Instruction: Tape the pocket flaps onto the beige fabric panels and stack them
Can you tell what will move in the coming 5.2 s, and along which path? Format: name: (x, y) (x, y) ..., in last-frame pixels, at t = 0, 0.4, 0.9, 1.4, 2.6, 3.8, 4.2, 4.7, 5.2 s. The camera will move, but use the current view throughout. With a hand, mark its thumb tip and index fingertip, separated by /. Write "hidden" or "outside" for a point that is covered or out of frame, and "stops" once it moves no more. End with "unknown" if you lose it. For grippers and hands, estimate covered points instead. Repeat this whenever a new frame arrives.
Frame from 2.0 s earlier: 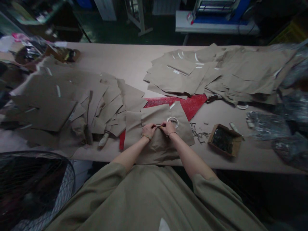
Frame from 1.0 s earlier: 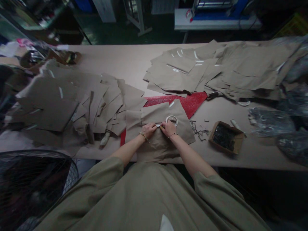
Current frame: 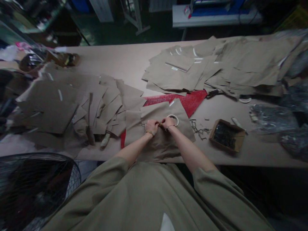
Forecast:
white tape roll: (172, 121) (172, 121) (171, 121) (171, 121) (210, 131) (220, 123) (220, 125) (171, 125) (170, 119)
small metal clip: hidden hidden hidden hidden hidden hidden hidden (164, 129) (158, 124)
left hand: (158, 124)/(159, 124) (158, 127)/(160, 126) (154, 126)/(155, 126) (154, 126)/(156, 127) (158, 126)/(158, 127) (161, 125)/(160, 126) (161, 132)/(162, 130) (158, 130)/(160, 129) (156, 125)/(156, 125)
right hand: (159, 124)/(161, 124) (160, 125)/(161, 124) (158, 125)/(161, 124) (157, 125)/(161, 124) (197, 131)/(199, 127) (209, 129)/(207, 129) (203, 132)/(204, 132) (163, 129)/(163, 128) (160, 125)/(161, 125)

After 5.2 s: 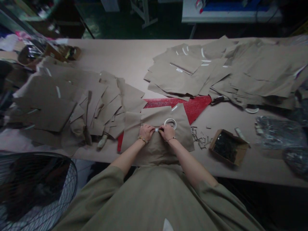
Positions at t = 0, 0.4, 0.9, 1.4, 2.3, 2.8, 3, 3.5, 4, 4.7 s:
left hand: (155, 130)/(155, 130) (154, 130)/(154, 129) (149, 128)/(149, 129) (152, 125)/(154, 126) (154, 129)/(155, 129) (156, 128)/(157, 127) (156, 128)/(158, 128) (156, 129)/(157, 129) (155, 130)/(156, 128) (155, 131)/(156, 130)

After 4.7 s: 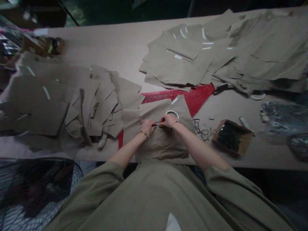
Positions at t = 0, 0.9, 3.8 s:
white tape roll: (172, 117) (171, 129) hidden
beige fabric panel with pocket flap: (158, 131) (185, 60) (185, 60)
beige fabric panel with pocket flap: (35, 106) (35, 106) (160, 134)
left hand: (156, 127)/(157, 126) (163, 129)/(164, 128) (168, 142)/(167, 142)
right hand: (160, 125)/(161, 123) (164, 133)/(166, 121) unknown

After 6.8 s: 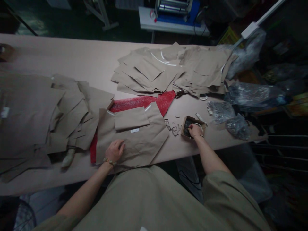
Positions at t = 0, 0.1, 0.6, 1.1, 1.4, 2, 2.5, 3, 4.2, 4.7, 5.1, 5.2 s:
white tape roll: (198, 129) (198, 129) (172, 125) (146, 121) stops
small metal clip: hidden hidden (141, 136) (135, 129) (135, 128) (136, 128) (136, 128) (136, 128) (136, 128) (133, 128) stops
left hand: (124, 144)/(126, 141) (124, 145)/(126, 142) (140, 138)/(141, 136) (134, 131)/(134, 130) (134, 131)/(134, 129) (135, 130)/(135, 130) (134, 130)/(134, 129) (135, 129)/(135, 129) (135, 130)/(134, 129) (131, 130)/(132, 128) (131, 130)/(129, 130) (131, 131)/(130, 130)
right hand: (190, 129)/(189, 128) (191, 128)/(190, 127) (142, 136)/(140, 130) (137, 128)/(137, 128) (137, 128)/(137, 128) (137, 128)/(137, 127) (137, 128)/(137, 127) (137, 128)/(137, 127) (138, 129)/(137, 127) (136, 129)/(138, 127) stops

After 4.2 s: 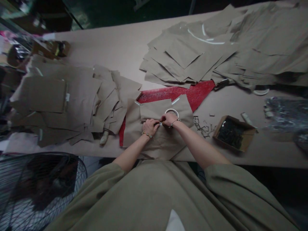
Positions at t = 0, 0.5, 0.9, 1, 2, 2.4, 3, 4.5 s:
white tape roll: (172, 115) (171, 114) (170, 114) (171, 115) (170, 115) (172, 123) (170, 136) (204, 119)
left hand: (159, 124)/(158, 123) (155, 124)/(156, 122) (155, 124)/(153, 123) (155, 124)/(154, 123) (157, 124)/(154, 123) (163, 123)/(163, 118) (164, 134)/(163, 134) (158, 124)/(159, 120)
right hand: (162, 124)/(161, 121) (160, 123)/(162, 121) (159, 123)/(161, 122) (159, 123)/(161, 121) (159, 122)/(161, 118) (168, 128)/(170, 112) (166, 142)/(168, 124) (191, 118)/(198, 109)

